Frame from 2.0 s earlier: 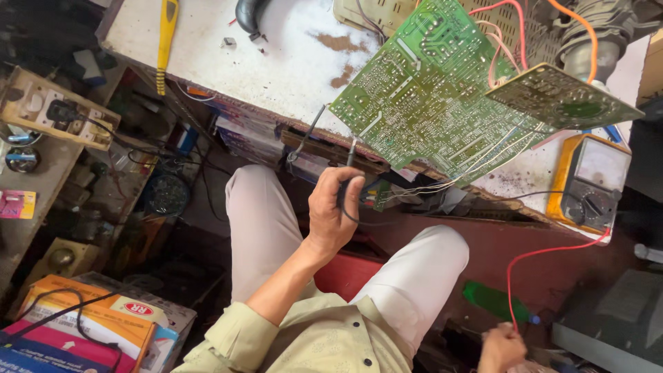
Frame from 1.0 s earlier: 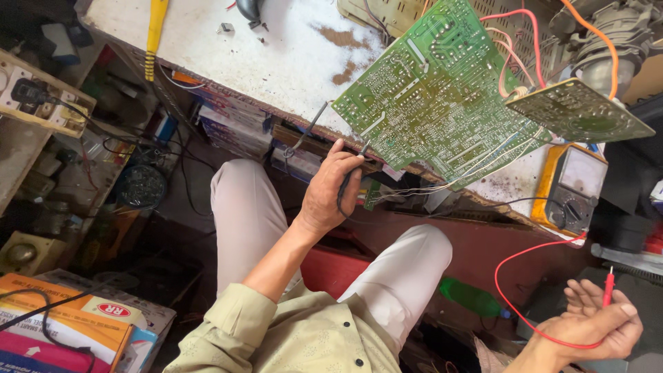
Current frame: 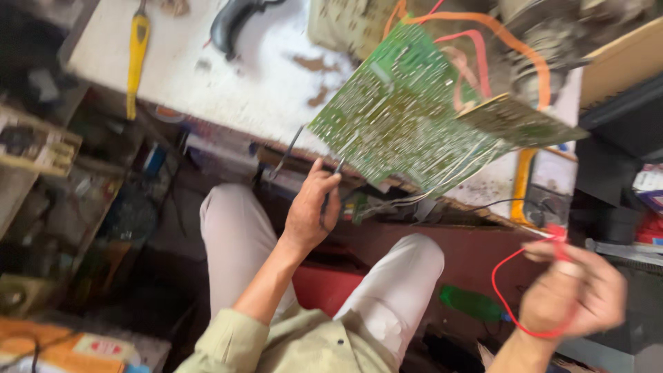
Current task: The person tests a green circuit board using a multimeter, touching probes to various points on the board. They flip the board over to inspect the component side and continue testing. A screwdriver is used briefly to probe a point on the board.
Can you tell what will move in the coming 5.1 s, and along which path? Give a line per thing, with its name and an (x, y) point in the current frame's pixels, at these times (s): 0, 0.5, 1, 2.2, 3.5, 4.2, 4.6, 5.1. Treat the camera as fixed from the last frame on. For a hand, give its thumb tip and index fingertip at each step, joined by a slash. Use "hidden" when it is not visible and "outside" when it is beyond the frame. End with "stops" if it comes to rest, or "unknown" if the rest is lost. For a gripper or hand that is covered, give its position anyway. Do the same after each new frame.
red multimeter probe: (559, 247) (416, 123) (419, 116) (498, 190) (558, 195) (576, 195) (574, 199) (570, 203)
left hand: (334, 191)/(337, 178) (328, 184)/(334, 175) (330, 184)/(336, 176) (328, 181)/(332, 177) (328, 179)/(331, 172) (323, 182)/(327, 178) (323, 183)/(327, 179) (331, 192)/(337, 180)
right hand: (567, 258)/(566, 250) (410, 137)/(423, 136) (414, 130)/(426, 128) (492, 201)/(502, 204) (548, 189)/(543, 196) (542, 205)/(555, 215) (543, 202)/(548, 216) (548, 215)/(553, 209)

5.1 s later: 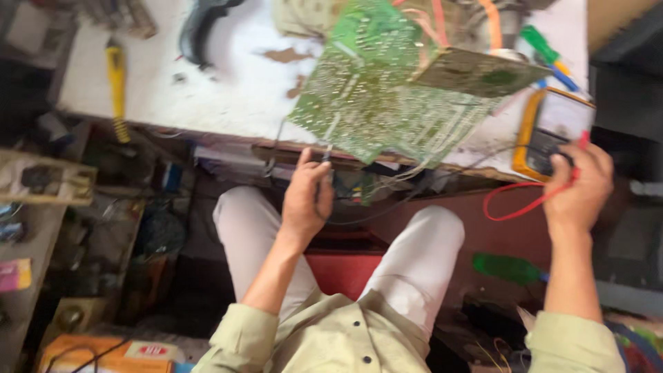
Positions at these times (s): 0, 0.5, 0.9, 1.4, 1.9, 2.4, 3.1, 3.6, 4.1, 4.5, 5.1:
red multimeter probe: (581, 145) (515, 159) (410, 151) (384, 93) (386, 90) (384, 86) (378, 96) (374, 98) (387, 84) (385, 84) (374, 92)
right hand: (559, 163)/(563, 156) (517, 166)/(531, 157) (415, 164)/(420, 162) (384, 110)/(389, 100) (386, 106)/(391, 97) (382, 105)/(389, 95) (378, 112)/(385, 105) (371, 119)/(377, 111) (384, 107)/(392, 97) (383, 108)/(390, 93) (373, 115)/(377, 106)

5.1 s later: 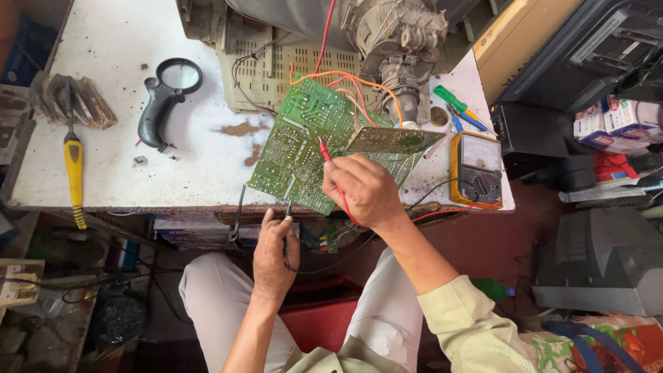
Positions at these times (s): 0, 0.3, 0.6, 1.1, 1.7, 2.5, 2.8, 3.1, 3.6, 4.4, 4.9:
right hand: (329, 174)/(331, 166) (335, 167)/(337, 161) (331, 167)/(336, 160) (333, 167)/(337, 160) (332, 167)/(335, 159) (334, 159)/(337, 153) (339, 167)/(345, 162) (332, 175)/(337, 168) (323, 183)/(328, 173) (327, 179)/(332, 172) (337, 162)/(343, 157)

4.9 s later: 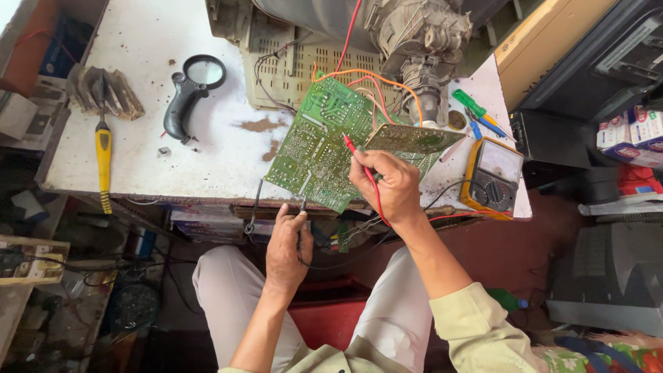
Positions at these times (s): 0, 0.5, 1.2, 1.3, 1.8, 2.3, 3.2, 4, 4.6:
red multimeter probe: (353, 149) (352, 144) (355, 137) (355, 138) (354, 145) (353, 167) (344, 173) (397, 265) (448, 284)
black multimeter probe: (302, 208) (302, 208) (303, 209) (303, 208) (301, 208) (301, 209) (297, 210) (401, 275) hidden
left hand: (305, 224)/(305, 214) (304, 224)/(305, 213) (304, 223)/(305, 213) (304, 223)/(305, 213) (304, 224)/(303, 214) (304, 224)/(303, 213) (298, 226)/(299, 217) (377, 274)/(372, 269) (285, 178)/(288, 152)
right hand: (353, 160)/(359, 156) (352, 155)/(354, 147) (345, 140)/(351, 132) (344, 140)/(350, 134) (348, 152)/(351, 138) (354, 179)/(357, 169) (341, 193)/(342, 182) (393, 281)/(389, 265) (460, 259)/(457, 243)

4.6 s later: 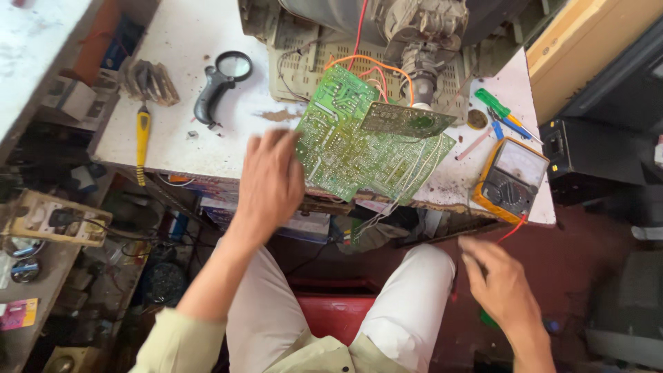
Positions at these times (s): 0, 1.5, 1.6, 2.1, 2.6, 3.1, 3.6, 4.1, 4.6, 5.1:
large green and brown circuit board: (358, 140) (337, 215) (339, 215) (353, 201) stops
left hand: (291, 159)/(296, 135) (260, 187)/(256, 176) (263, 196)/(260, 185) (280, 196)/(281, 189) (281, 192)/(281, 195) stops
right hand: (470, 260)/(468, 243) (401, 267)/(403, 266) (405, 260)/(405, 260) (412, 238)/(406, 228) (350, 188)/(342, 182) (357, 186)/(342, 183) (347, 190)/(349, 193) (347, 188)/(354, 186) (353, 188)/(353, 184) (353, 186)/(348, 183)

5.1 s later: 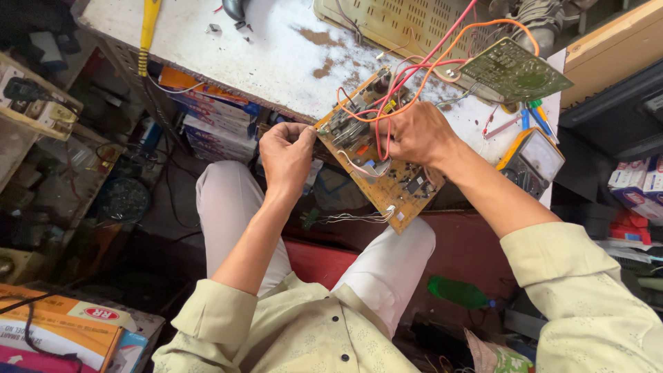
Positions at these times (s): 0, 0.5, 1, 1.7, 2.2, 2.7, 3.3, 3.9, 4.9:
black multimeter probe: hidden hidden hidden hidden hidden hidden hidden (289, 212) (386, 199)
left hand: (310, 128)/(308, 132) (311, 127)/(310, 131) (313, 130)/(312, 133) (307, 130)/(311, 123) (304, 123)/(308, 119) (298, 155)/(293, 154) (368, 286)/(375, 257) (283, 220)/(293, 203) (387, 203)/(391, 185)
right hand: (382, 138)/(377, 134) (387, 141)/(381, 139) (386, 143)/(377, 136) (424, 221)/(430, 204) (417, 224)/(420, 207) (443, 224)/(453, 218) (400, 241)/(392, 244) (420, 268)/(408, 252) (436, 293)/(436, 302)

